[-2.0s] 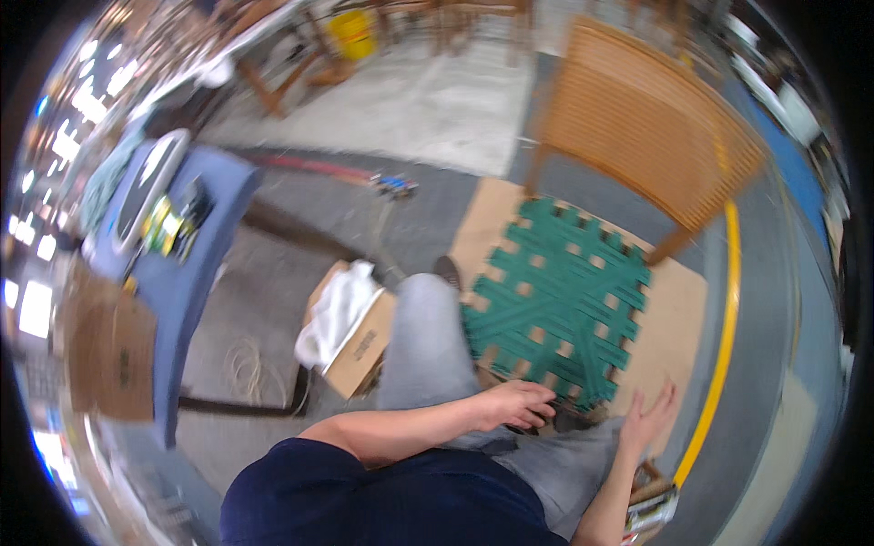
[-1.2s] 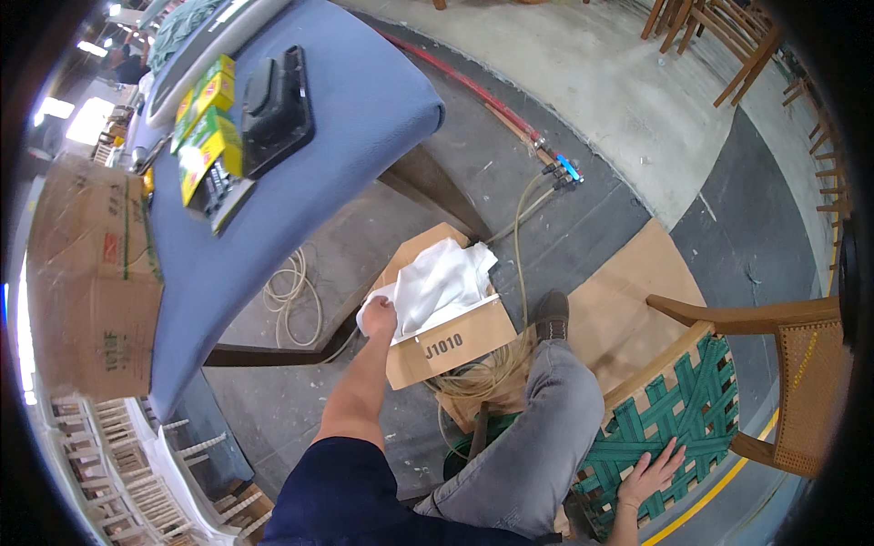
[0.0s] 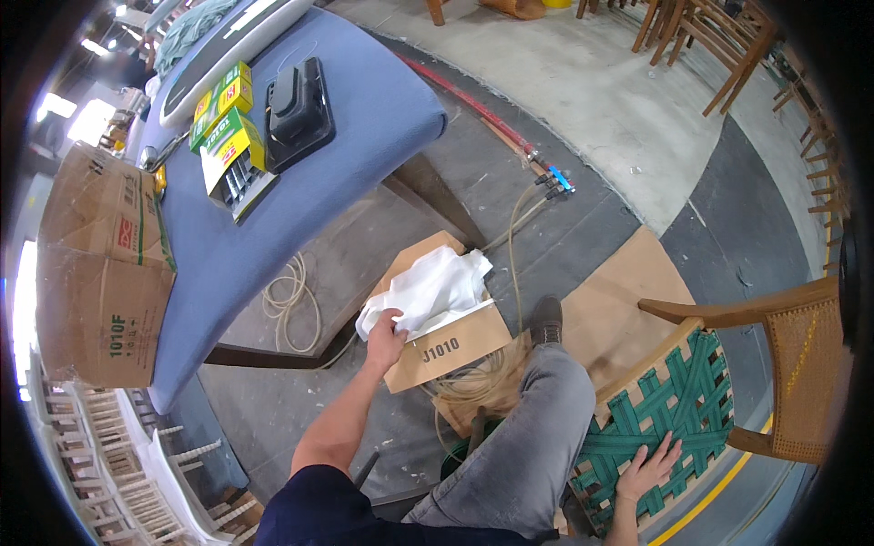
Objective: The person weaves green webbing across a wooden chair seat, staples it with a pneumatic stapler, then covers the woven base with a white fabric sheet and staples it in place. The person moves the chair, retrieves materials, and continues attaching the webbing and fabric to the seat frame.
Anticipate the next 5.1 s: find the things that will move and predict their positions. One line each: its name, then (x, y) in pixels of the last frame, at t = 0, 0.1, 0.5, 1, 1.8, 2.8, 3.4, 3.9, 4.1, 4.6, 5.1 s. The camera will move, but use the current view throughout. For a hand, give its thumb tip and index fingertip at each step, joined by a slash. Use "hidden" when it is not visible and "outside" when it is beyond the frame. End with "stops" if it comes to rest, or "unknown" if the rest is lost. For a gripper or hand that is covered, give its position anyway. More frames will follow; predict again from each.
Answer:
white fabric sheet: (430, 289) (427, 288) (428, 292) (412, 302) (429, 329) (738, 488) (725, 484) (700, 505) (707, 469) (647, 425) (661, 435)
white fabric sheet: hidden hidden hidden hidden hidden hidden hidden hidden hidden (519, 390) (424, 291)
left hand: (408, 328)/(401, 326) (408, 328)/(400, 323) (400, 323)/(397, 317) (349, 314)/(351, 278) (361, 322)/(361, 312) unknown

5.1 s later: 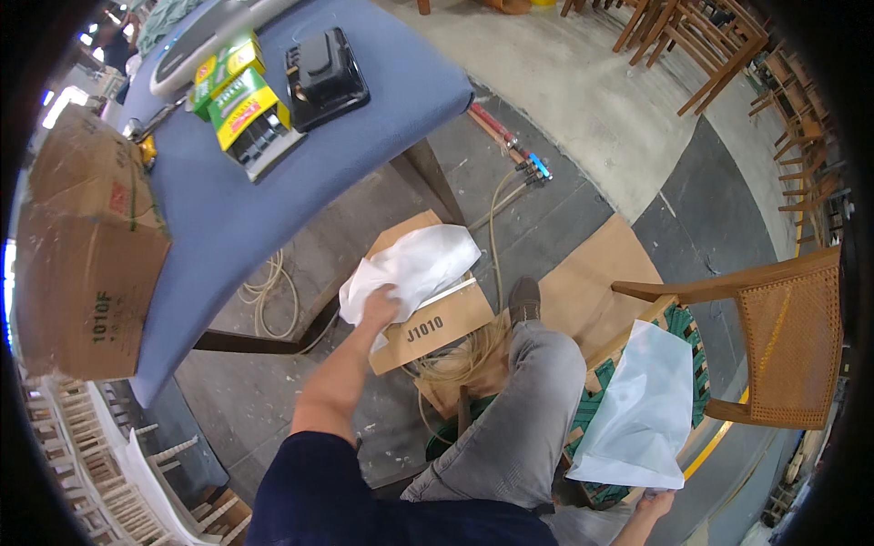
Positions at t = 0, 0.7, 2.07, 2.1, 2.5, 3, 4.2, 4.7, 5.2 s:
white fabric sheet: (642, 407) (632, 416) (710, 401) (716, 397) (720, 336) (649, 399) (612, 401) (606, 388) (639, 373)
white fabric sheet: (410, 270) (416, 275) (456, 290) stops
left hand: (400, 298)/(398, 282) (444, 287)/(436, 281) (714, 303)/(716, 303) (726, 298)/(722, 300) (665, 352)/(665, 340) (582, 487)/(593, 478) (624, 337)/(615, 324) (602, 342)/(598, 330) (623, 331)/(630, 301)
right hand: (678, 481)/(674, 470) (667, 498)/(664, 500) (772, 451)/(771, 444) (784, 440)/(783, 432) (801, 353)/(799, 344) (732, 411)/(733, 405) (641, 461)/(640, 463) (629, 457)/(629, 449) (664, 462)/(661, 453)

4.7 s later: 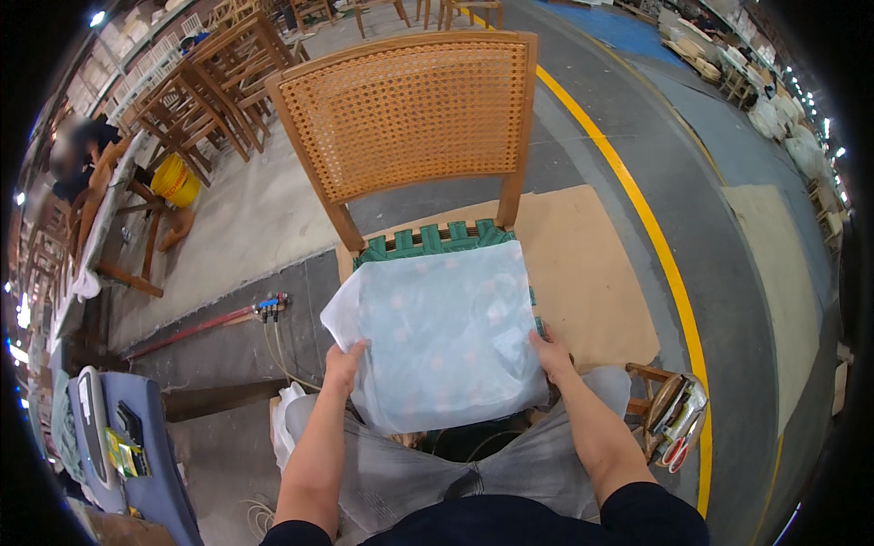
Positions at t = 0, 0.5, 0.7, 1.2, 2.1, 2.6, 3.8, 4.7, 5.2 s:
white fabric sheet: (440, 334) (441, 295) stops
pneumatic stapler: (680, 414) (680, 414) (680, 414) (681, 418) (624, 319) (589, 334) (567, 292) (549, 256) (545, 226)
left hand: (364, 339)/(362, 334) (348, 324)/(325, 310) (487, 351)/(487, 320) (532, 333)/(531, 300) (551, 337)/(542, 296) (550, 341)/(541, 297) (530, 309)/(531, 278) (519, 283)/(522, 254) (506, 251)/(507, 227)
right hand: (530, 329)/(530, 322) (559, 286)/(554, 284) (624, 319)/(621, 314) (676, 421)/(681, 425) (622, 345)/(609, 299) (597, 347)/(569, 323) (576, 304)/(547, 285) (558, 272)/(533, 252) (556, 247)/(527, 223)

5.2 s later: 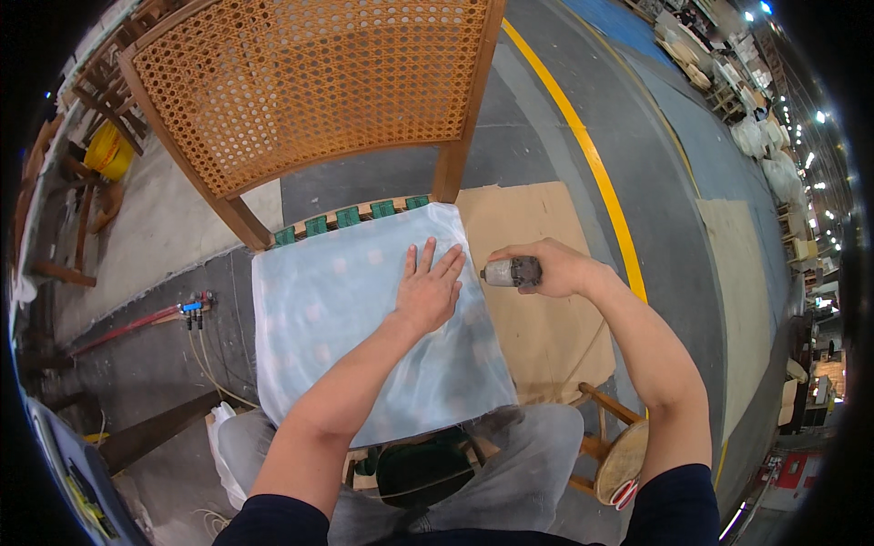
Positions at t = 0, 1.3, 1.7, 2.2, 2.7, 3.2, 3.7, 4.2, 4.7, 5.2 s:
wooden chair with cane back and green webbing: (348, 216) (348, 216) (348, 216) (348, 216) (357, 203) (342, 193) (355, 195) (350, 190) stops
white fabric sheet: (376, 325) (372, 321) (382, 320) (382, 320) (386, 314) (409, 288) (419, 300) (405, 293) stops
pneumatic stapler: (515, 273) (492, 203) (474, 189) (538, 222) (615, 493) (612, 517) (614, 421) (582, 354) (552, 372) (521, 398)
left hand: (457, 283)/(462, 251) (447, 242)/(447, 215) (445, 238)/(447, 212) (352, 273)/(332, 240) (300, 376)/(301, 377) (384, 398)/(381, 405) (382, 419)/(389, 415) (367, 425)/(370, 421) (369, 423)/(372, 421) (373, 420)/(377, 419)
right hand: (524, 293)/(491, 258) (500, 237)/(487, 208) (478, 221)/(480, 203) (524, 240)/(532, 232) (596, 418)/(601, 394) (600, 450)/(602, 437) (588, 382)/(593, 382) (554, 325)/(562, 328) (529, 347)/(537, 350) (503, 372)/(513, 375)

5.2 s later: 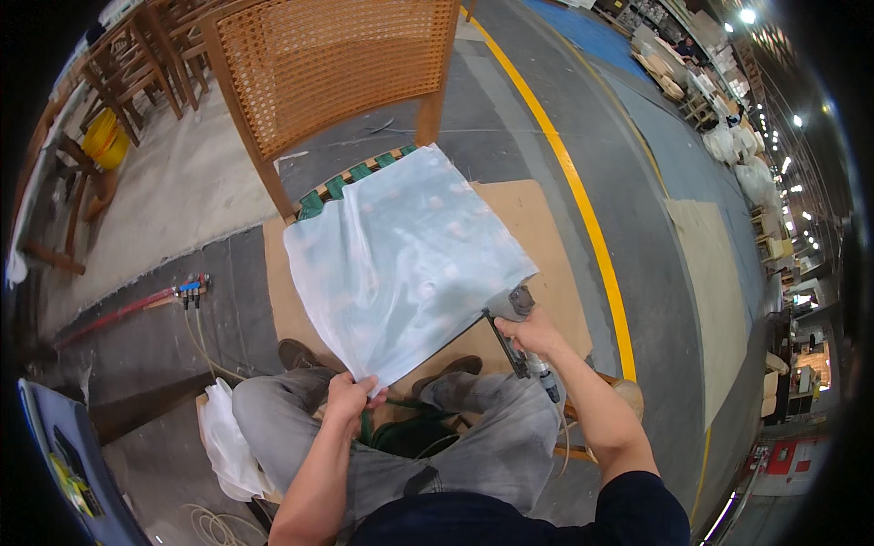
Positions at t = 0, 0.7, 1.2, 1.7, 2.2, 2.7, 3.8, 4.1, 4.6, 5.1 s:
wooden chair with cane back and green webbing: (359, 171) (359, 171) (359, 171) (359, 171) (359, 171) (332, 178) (278, 256) stops
white fabric sheet: (403, 262) (392, 267) (399, 262) (404, 258) (408, 262) (382, 262) (368, 268) (380, 262) (377, 263) (373, 247)
pneumatic stapler: (515, 317) (433, 368) (414, 391) (414, 388) (660, 403) (607, 423) (624, 425) stops
left hand: (374, 376)/(377, 377) (377, 372)/(377, 374) (377, 372)/(377, 371) (374, 373)/(374, 375) (311, 346)/(308, 339) (303, 270)/(307, 276) (333, 354)/(341, 366) (310, 332)/(322, 355) (304, 331)/(308, 340) (295, 313)/(302, 311)
right hand: (493, 319)/(500, 325) (445, 360)/(455, 365) (442, 364)/(447, 367) (428, 372)/(440, 375) (635, 382)/(631, 385) (613, 401)/(601, 403) (471, 295)/(467, 299) (473, 327)/(478, 327) (464, 331)/(469, 338) (473, 308)/(473, 320)

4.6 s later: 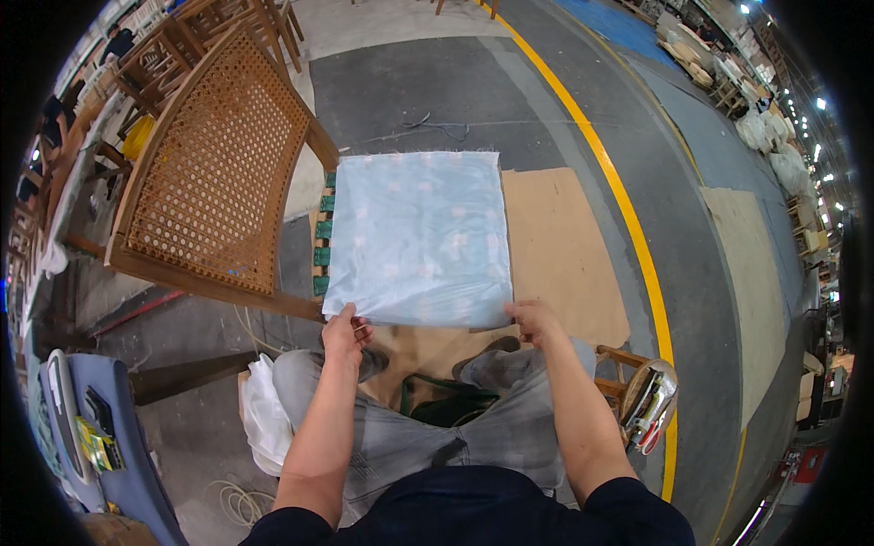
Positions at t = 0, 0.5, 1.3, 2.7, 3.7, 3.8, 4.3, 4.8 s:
white fabric sheet: (419, 240) (415, 224) (429, 238) (421, 239) (421, 239) (421, 239) (421, 239) (432, 258)
pneumatic stapler: (654, 399) (654, 399) (654, 399) (653, 396) (529, 314) (527, 311) (576, 308) (599, 347)
left hand: (349, 301)/(352, 311) (341, 282)/(348, 282) (356, 325)/(351, 323) (489, 329)/(498, 319) (481, 354)/(508, 328) (481, 352)/(508, 325) (408, 315)/(407, 322) (367, 294)/(368, 296)
right hand: (502, 303)/(506, 310) (509, 280)/(510, 292) (513, 315)/(526, 310) (650, 402)/(656, 401) (545, 336)/(522, 309) (544, 334)/(522, 306) (572, 336)/(567, 295) (585, 369)/(595, 331)

